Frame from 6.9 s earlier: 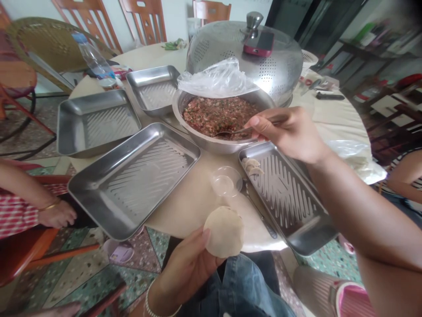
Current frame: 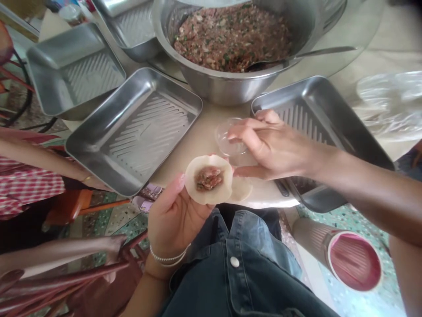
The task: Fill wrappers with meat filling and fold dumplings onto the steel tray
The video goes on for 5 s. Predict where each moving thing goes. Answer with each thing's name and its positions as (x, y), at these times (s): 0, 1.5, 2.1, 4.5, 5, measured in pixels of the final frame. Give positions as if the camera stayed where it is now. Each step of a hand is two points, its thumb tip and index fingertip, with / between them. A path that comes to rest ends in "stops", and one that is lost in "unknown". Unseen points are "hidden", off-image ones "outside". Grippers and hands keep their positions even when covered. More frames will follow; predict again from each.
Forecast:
round dumpling wrapper: (209, 180) (215, 181) (205, 182) (244, 222) (253, 197)
left hand: (186, 174)/(210, 158) (194, 169)/(222, 158) (176, 170)/(213, 159) (221, 209)/(280, 196) (203, 192)/(244, 161)
right hand: (232, 172)/(228, 138) (265, 243)/(234, 161) (229, 175)/(225, 135) unknown

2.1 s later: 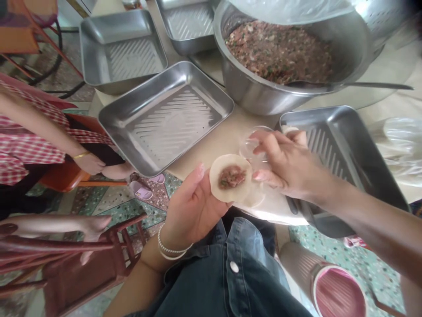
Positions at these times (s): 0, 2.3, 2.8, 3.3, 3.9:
round dumpling wrapper: (231, 178) (275, 221) (277, 203) (263, 195) (250, 187)
left hand: (205, 161)/(244, 159) (257, 204)/(312, 206) (236, 186)/(278, 166) (241, 203)/(277, 188) (266, 247)/(241, 174)

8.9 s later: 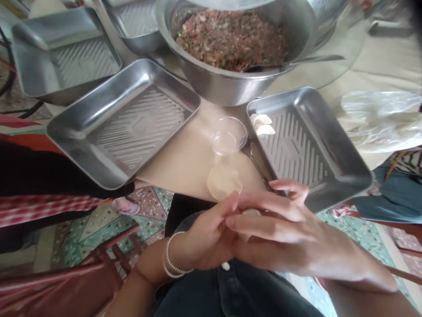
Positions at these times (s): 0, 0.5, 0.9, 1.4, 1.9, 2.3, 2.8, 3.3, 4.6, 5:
round dumpling wrapper: (249, 222) (264, 140) (259, 139) (266, 137) stops
round dumpling wrapper: (224, 181) (224, 181) (224, 181) (224, 181) (224, 181) (224, 181) (224, 181) (227, 184) (239, 190) (213, 185)
left hand: (243, 194)/(282, 220) (232, 185)/(270, 183) (215, 181)/(254, 177) (194, 179)/(199, 179) (217, 181)/(217, 170) (216, 181)/(216, 167) (217, 170)/(218, 168) (222, 191)/(221, 180) (227, 189)/(241, 198) (187, 177)/(219, 147)
right hand: (246, 244)/(229, 232) (281, 149)/(276, 142) (269, 136)/(267, 134) (276, 132)/(269, 132) (227, 175)/(225, 166) (227, 174)/(227, 166) (228, 175)/(224, 165) (233, 181)/(231, 180) (243, 182)/(243, 181) (288, 69)/(313, 19)

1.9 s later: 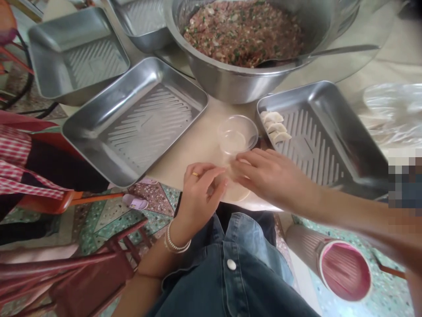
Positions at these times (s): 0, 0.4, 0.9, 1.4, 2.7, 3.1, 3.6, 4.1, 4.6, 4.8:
long metal spoon: (314, 55) (314, 55) (314, 55) (314, 55) (314, 55) (314, 55) outside outside outside outside
round dumpling wrapper: (235, 184) (235, 184) (235, 184) (236, 184) (250, 193) (225, 189) (249, 172) (273, 173) (269, 162) (253, 147)
left hand: (225, 181)/(225, 170) (224, 181)/(225, 167) (225, 170)/(226, 168) (230, 192)/(230, 181) (237, 192)/(252, 201) (198, 179)/(232, 150) (228, 162)/(269, 150) (253, 164)/(289, 163) (249, 160)/(290, 150) (224, 143)/(264, 123)
right hand: (235, 175)/(234, 166) (236, 174)/(236, 166) (237, 176)/(232, 164) (243, 182)/(240, 181) (256, 185)/(255, 183) (308, 62)/(341, 4) outside outside outside outside

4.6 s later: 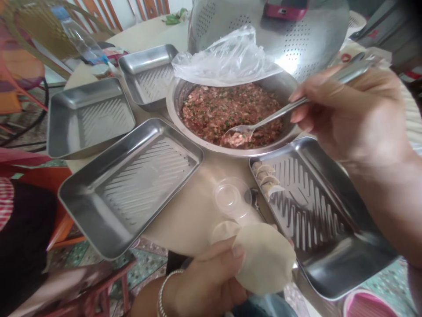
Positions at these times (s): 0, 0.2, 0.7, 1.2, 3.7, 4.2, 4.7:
long metal spoon: (293, 105) (300, 95) (301, 120) (302, 102) hidden hidden (283, 167)
round dumpling wrapper: (264, 258) (247, 244) (235, 246) (231, 241) (241, 251) (238, 256) (186, 237)
left hand: (245, 248)/(284, 242) (218, 232)/(256, 212) (206, 237)/(247, 221) (205, 234)/(238, 216) (215, 233)/(252, 237) (214, 241)/(249, 235) (160, 235)/(187, 224)
right hand: (302, 81)/(295, 98) (314, 77)/(308, 86) (319, 110)/(307, 115) (319, 82)/(313, 91) unknown

